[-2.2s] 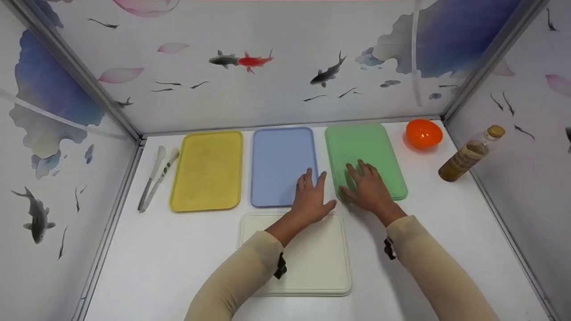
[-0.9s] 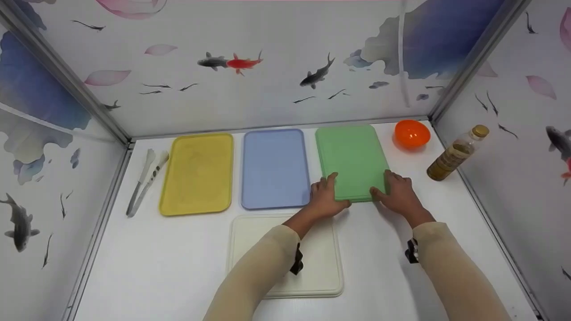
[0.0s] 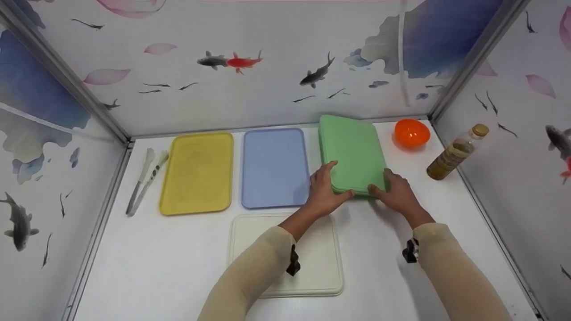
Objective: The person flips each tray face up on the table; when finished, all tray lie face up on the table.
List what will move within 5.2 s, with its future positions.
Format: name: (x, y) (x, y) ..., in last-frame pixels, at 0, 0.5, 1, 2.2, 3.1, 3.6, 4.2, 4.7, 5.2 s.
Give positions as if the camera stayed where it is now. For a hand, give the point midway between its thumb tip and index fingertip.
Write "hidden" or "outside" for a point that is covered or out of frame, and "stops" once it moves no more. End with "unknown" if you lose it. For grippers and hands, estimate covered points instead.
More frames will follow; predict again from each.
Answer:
green plastic tray: (352, 156) (349, 148) (351, 145) (356, 139) (360, 139) (364, 139) (367, 138) (369, 138) (371, 141)
left hand: (348, 176) (347, 168) (353, 159) (367, 151) (373, 156) (376, 156) (374, 158) (372, 157) (379, 160)
right hand: (381, 178) (378, 169) (373, 167) (370, 158) (368, 134) (369, 137) (376, 138) (380, 137) (390, 140)

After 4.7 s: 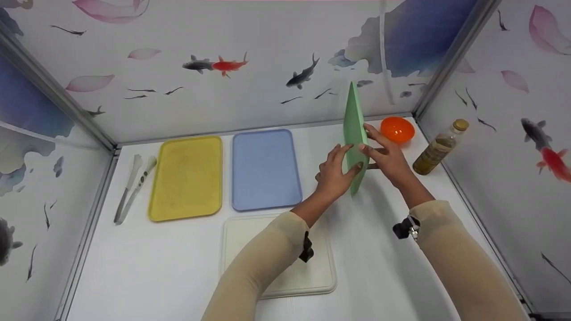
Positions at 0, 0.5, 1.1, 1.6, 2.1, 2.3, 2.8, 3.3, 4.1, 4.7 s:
green plastic tray: (355, 136) (357, 139) (355, 137) (350, 136) (338, 132) (336, 132) (336, 143) (337, 155) (337, 161) (336, 161)
left hand: (359, 155) (366, 158) (358, 159) (330, 155) (326, 156) (326, 157) (331, 172) (333, 182) stops
right hand: (365, 135) (376, 137) (386, 136) (389, 136) (376, 143) (364, 153) (359, 167) (362, 177) (365, 180) (365, 183)

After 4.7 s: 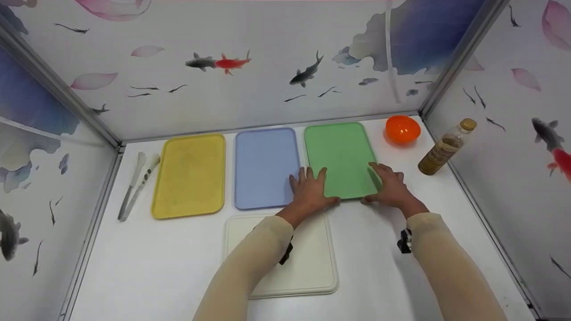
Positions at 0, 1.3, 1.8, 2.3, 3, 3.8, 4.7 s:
left hand: (336, 184) (337, 186) (339, 188) (339, 189) (328, 187) (271, 204) (241, 221)
right hand: (369, 182) (366, 184) (364, 185) (364, 185) (366, 184) (335, 202) (326, 224)

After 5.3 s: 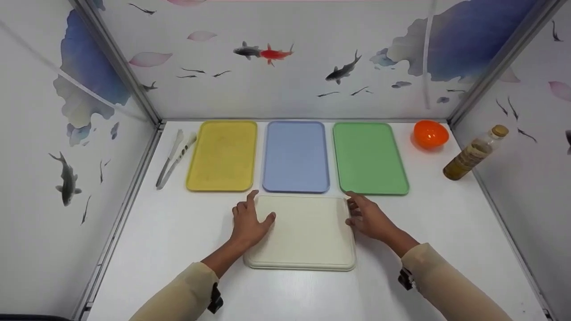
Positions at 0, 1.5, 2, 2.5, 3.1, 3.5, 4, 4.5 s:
cream white plastic tray: (300, 231) (294, 215) (296, 209) (298, 206) (302, 203) (305, 202) (311, 200) (320, 198)
left hand: (270, 203) (277, 175) (286, 164) (298, 159) (308, 156) (313, 155) (321, 154) (327, 155)
right hand: (350, 207) (336, 203) (328, 210) (322, 209) (319, 207) (317, 199) (319, 172) (319, 159)

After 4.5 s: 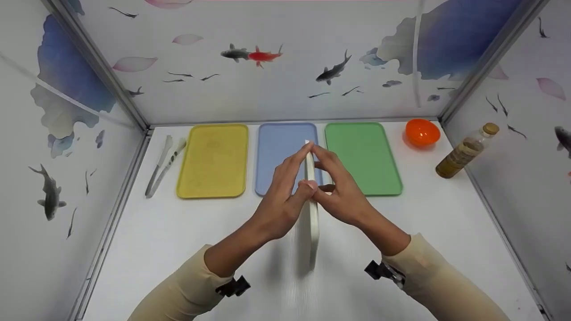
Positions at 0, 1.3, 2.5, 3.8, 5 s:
cream white plastic tray: (312, 205) (323, 205) (323, 200) (305, 200) (300, 236)
left hand: (318, 161) (311, 202) (303, 196) (275, 187) (274, 222)
right hand: (310, 164) (330, 162) (359, 156) (348, 187) (335, 224)

